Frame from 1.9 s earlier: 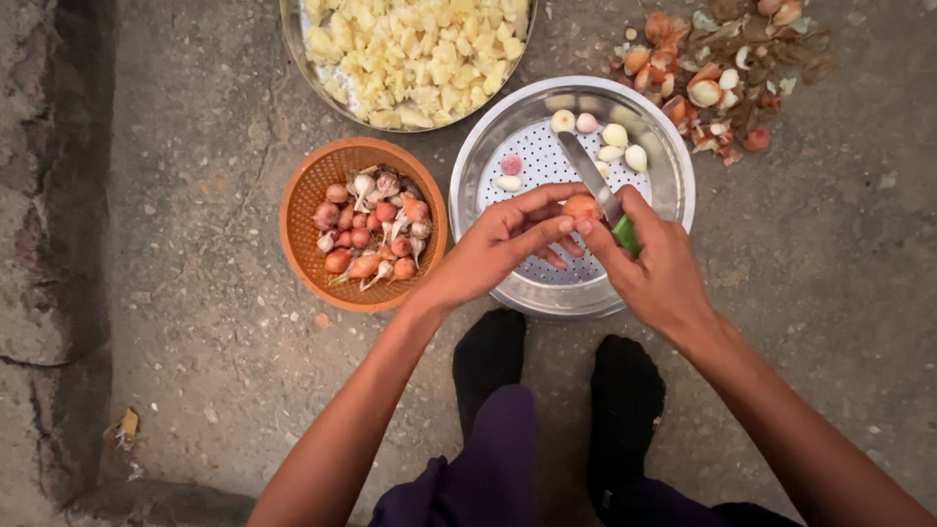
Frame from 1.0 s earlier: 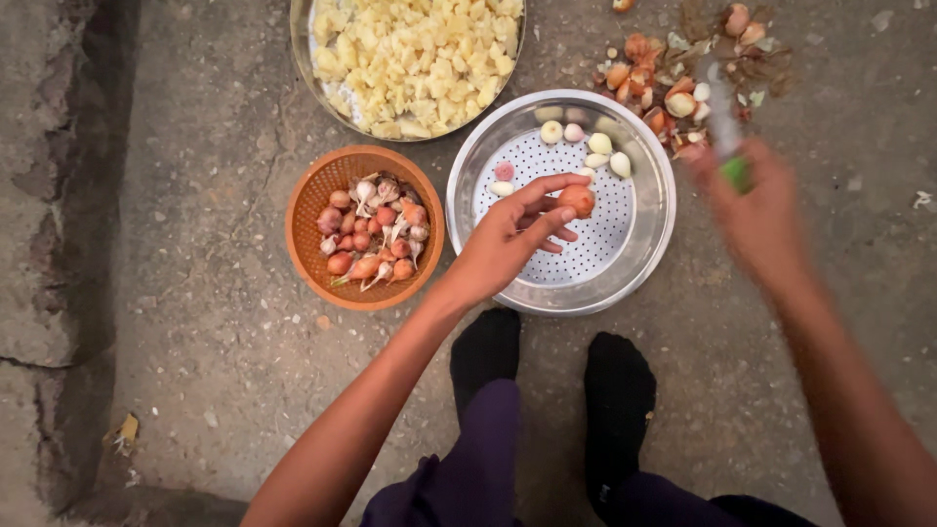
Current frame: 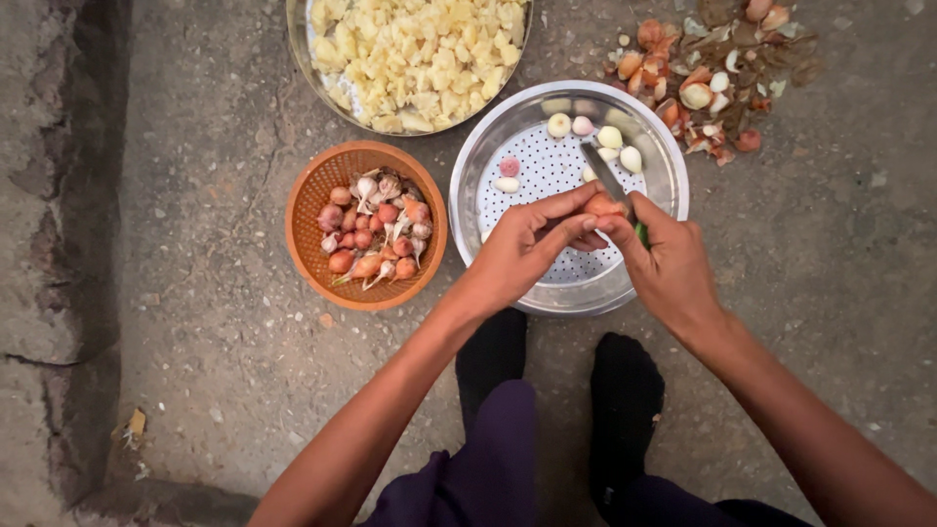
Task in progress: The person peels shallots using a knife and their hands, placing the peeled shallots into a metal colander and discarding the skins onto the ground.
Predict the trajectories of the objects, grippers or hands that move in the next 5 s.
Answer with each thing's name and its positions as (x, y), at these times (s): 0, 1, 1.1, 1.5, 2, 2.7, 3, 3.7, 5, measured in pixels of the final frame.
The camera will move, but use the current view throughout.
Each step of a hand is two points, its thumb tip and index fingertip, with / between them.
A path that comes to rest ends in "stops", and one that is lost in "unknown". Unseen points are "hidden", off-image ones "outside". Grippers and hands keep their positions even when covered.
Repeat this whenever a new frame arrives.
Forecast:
green-handled knife: (615, 190) (676, 168) (682, 166) (705, 157) (655, 182) (749, 112) (632, 172) (649, 153) (628, 165)
orange shallot, white inside: (603, 208) (677, 160) (684, 161) (688, 167) (616, 163) (582, 170) (601, 184) (629, 186) (572, 162)
left hand: (587, 221)/(601, 182) (618, 143)/(624, 114) (665, 105)/(657, 55) (677, 168)/(688, 163) (634, 165)/(635, 160) (567, 166)/(593, 162) (574, 189)/(606, 180) (615, 199)/(641, 171) (545, 158)/(586, 171)
right hand: (603, 220)/(614, 220) (709, 165)/(695, 222) (719, 158)/(706, 218) (726, 156)/(704, 211) (642, 185)/(639, 195) (712, 148)/(734, 158) (619, 202)/(622, 218) (661, 187)/(626, 219) (636, 204)/(634, 185)

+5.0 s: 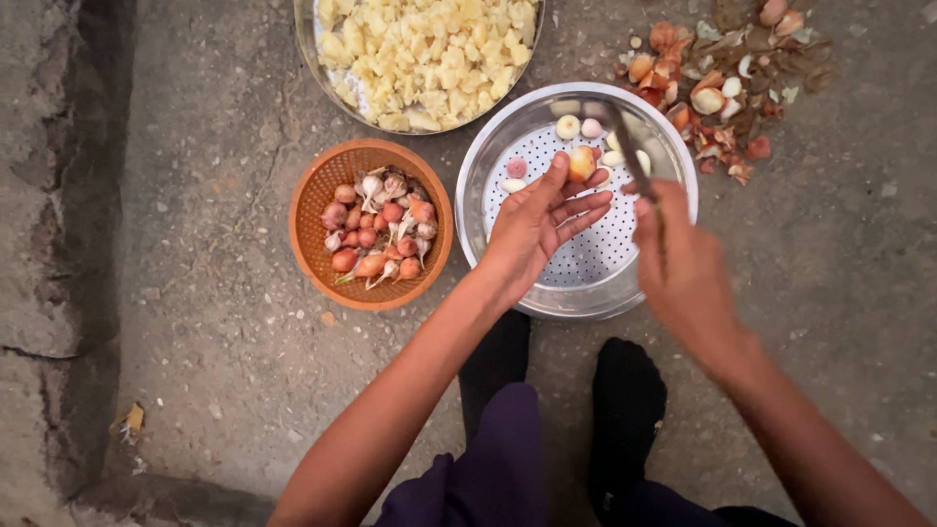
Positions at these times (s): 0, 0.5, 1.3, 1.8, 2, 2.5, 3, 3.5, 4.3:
green-handled knife: (637, 168) (605, 184) (658, 153) (642, 157) (644, 158) (663, 145) (651, 155) (662, 155) (649, 170)
orange shallot, white inside: (580, 164) (588, 182) (598, 179) (604, 191) (611, 193) (613, 183) (605, 190) (612, 192) (608, 207)
left hand: (553, 159)/(593, 173) (570, 175)/(591, 194) (591, 189)/(603, 160) (602, 202)/(617, 166) (608, 208)/(622, 173) (601, 185)/(617, 162) (604, 199)/(613, 170) (618, 210)/(626, 168) (616, 221)/(626, 181)
right hand: (644, 207)/(642, 189) (605, 230)/(620, 218) (637, 196)/(633, 179) (611, 210)/(622, 185) (615, 213)/(632, 192) (621, 195)/(641, 184) (623, 196)/(626, 189) (632, 196)/(629, 181) (621, 208)/(630, 199)

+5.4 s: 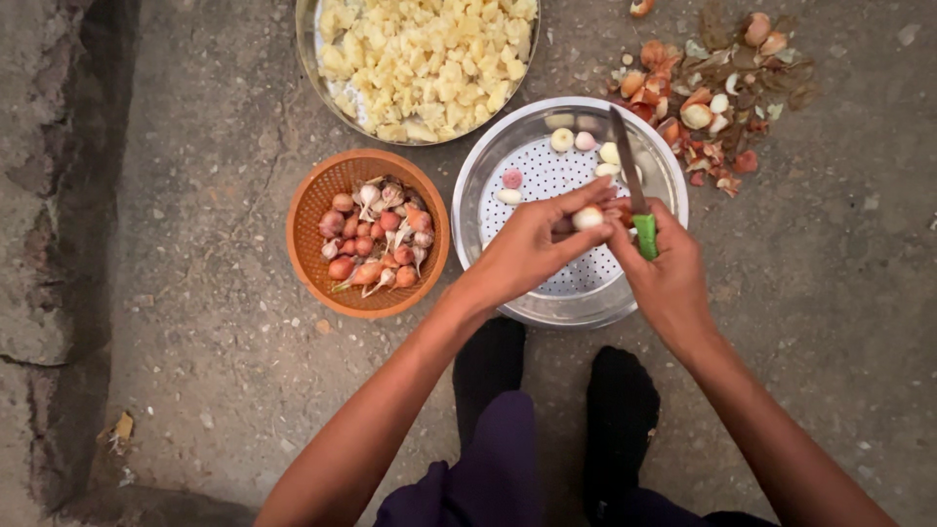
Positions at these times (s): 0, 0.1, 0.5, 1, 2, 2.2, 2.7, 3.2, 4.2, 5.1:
green-handled knife: (634, 184) (642, 179) (661, 179) (639, 207) (665, 160) (671, 146) (633, 170) (793, 58) (723, 122) (611, 217)
orange shallot, white inside: (589, 220) (594, 218) (599, 199) (606, 210) (607, 216) (618, 211) (608, 216) (592, 217) (612, 221) (591, 230)
left hand: (606, 226)/(606, 172) (606, 232)/(610, 177) (601, 212)/(594, 194) (608, 227)/(609, 202) (606, 228)/(613, 201) (593, 214)/(610, 194) (609, 228)/(612, 202) (602, 233)/(602, 199) (615, 234)/(615, 206) (597, 245)/(607, 217)
right hand: (609, 225)/(610, 214) (614, 222)/(616, 211) (619, 214)/(628, 208) (616, 227)/(631, 200) (641, 206)/(635, 196) (649, 196)/(638, 189) (616, 215)/(616, 197) (760, 115)/(796, 75) (708, 158)/(709, 169) (609, 242)/(619, 251)

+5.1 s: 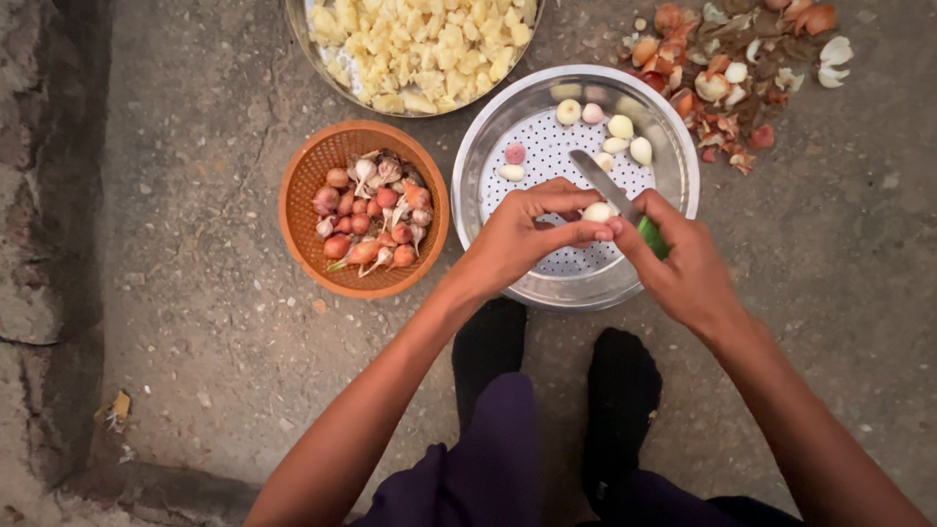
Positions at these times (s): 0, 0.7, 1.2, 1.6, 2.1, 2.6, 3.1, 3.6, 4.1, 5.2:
green-handled knife: (618, 199) (594, 200) (759, 73) (710, 127) (652, 167) (635, 188) (616, 197) (603, 193) (784, 81) (636, 197)
orange shallot, white inside: (597, 214) (593, 218) (558, 191) (553, 185) (546, 176) (538, 168) stops
small peeled white shallot: (602, 161) (602, 161) (602, 161) (602, 161) (602, 161) (619, 198) (610, 216) (597, 205) (589, 182) (610, 137)
orange shallot, pink inside: (417, 196) (417, 196) (417, 196) (417, 196) (417, 196) (417, 196) (417, 196) (417, 196) (417, 196) (455, 188)
left hand: (603, 230)/(614, 199) (599, 239)/(606, 225) (574, 211)/(565, 182) (602, 192)/(604, 150) (605, 192)/(605, 154) (611, 220)/(615, 195) (594, 227)/(607, 207) (591, 220)/(602, 195) (596, 206)/(595, 176) (459, 197)/(441, 174)
right hand: (614, 226)/(625, 235) (615, 231)/(606, 260) (785, 93)/(772, 136) (691, 161)/(712, 158) (639, 196)/(659, 196) (626, 216)/(648, 226) (614, 225)/(631, 229) (619, 224)/(613, 257) (767, 92)/(778, 124) (623, 215)/(627, 221)

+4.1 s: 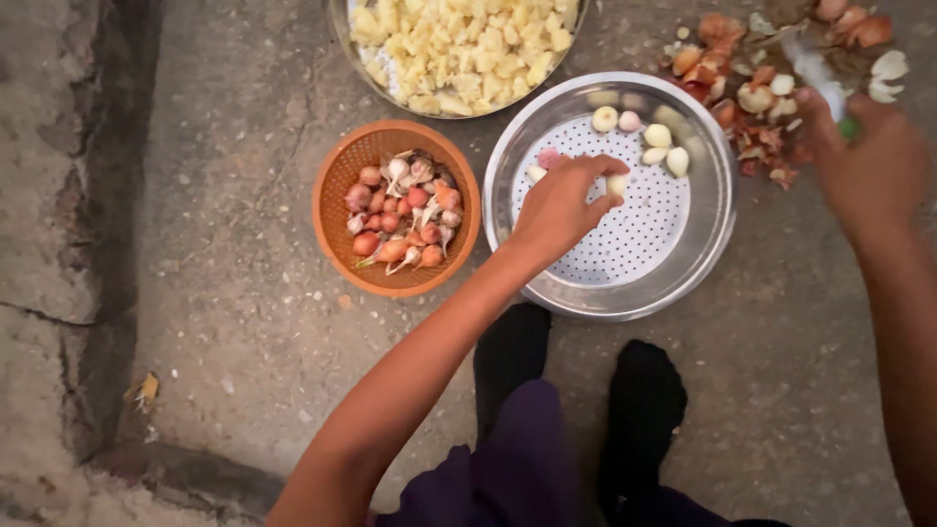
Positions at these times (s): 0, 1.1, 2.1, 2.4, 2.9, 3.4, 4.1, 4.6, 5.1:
green-handled knife: (823, 85) (663, 201) (653, 190) (660, 194) (649, 239) (857, 94) (768, 106) (742, 109) (731, 132)
small peeled white shallot: (616, 183) (642, 138) stops
orange shallot, pink inside: (447, 196) (480, 185) (644, 214) (644, 211) (641, 187) (647, 161) (728, 150) (719, 149) (718, 138)
left hand: (622, 208)/(621, 178) (485, 195)/(466, 172) (649, 241)/(651, 206) (649, 241)/(650, 191) (628, 204)/(644, 164) (645, 168)/(646, 143) (711, 153)/(729, 141) (716, 157)/(734, 142) (723, 163)/(726, 118)
right hand: (804, 96)/(814, 129) (649, 218)/(652, 225) (662, 222)/(641, 231) (675, 224)/(636, 237) (660, 251)/(660, 260) (810, 123)/(845, 132) (771, 138)/(738, 180) (758, 152)/(717, 199) (759, 142)/(730, 209)

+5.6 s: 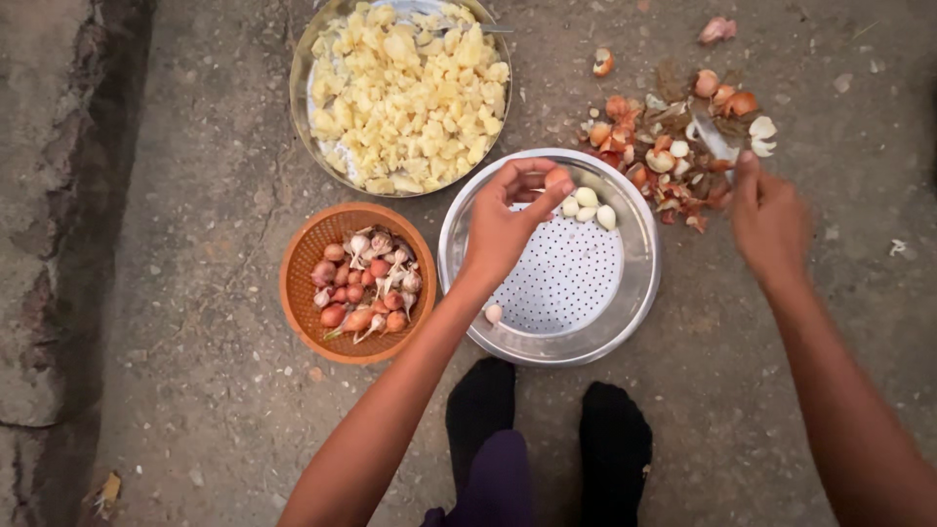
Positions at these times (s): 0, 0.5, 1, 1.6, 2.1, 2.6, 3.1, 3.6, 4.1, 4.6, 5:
green-handled knife: (717, 142) (637, 204) (645, 189) (608, 203) (634, 210) (626, 192) (639, 198) (671, 172) (640, 199) (673, 178) (651, 166)
orange shallot, pink inside: (558, 180) (592, 192) (597, 210) (599, 216) (585, 208) (596, 218) (609, 223) (608, 209) (593, 229) (599, 210) (598, 196)
left hand: (569, 188)/(554, 166) (578, 190)/(602, 186) (595, 218)/(608, 202) (584, 201)/(605, 206) (590, 225)/(590, 204) (594, 228)/(601, 203) (611, 241)/(617, 210) (614, 230)/(626, 192) (608, 244)/(614, 209) (604, 222)/(618, 180) (603, 194)/(604, 184)
right hand: (747, 161)/(736, 179) (633, 238)/(627, 227) (624, 225)/(623, 212) (615, 247)/(613, 245) (622, 239)/(620, 229) (598, 228)/(619, 214) (615, 229)/(632, 218) (626, 217)/(624, 205) (617, 229)/(625, 220) (621, 222)/(620, 210) (622, 221)/(631, 197)

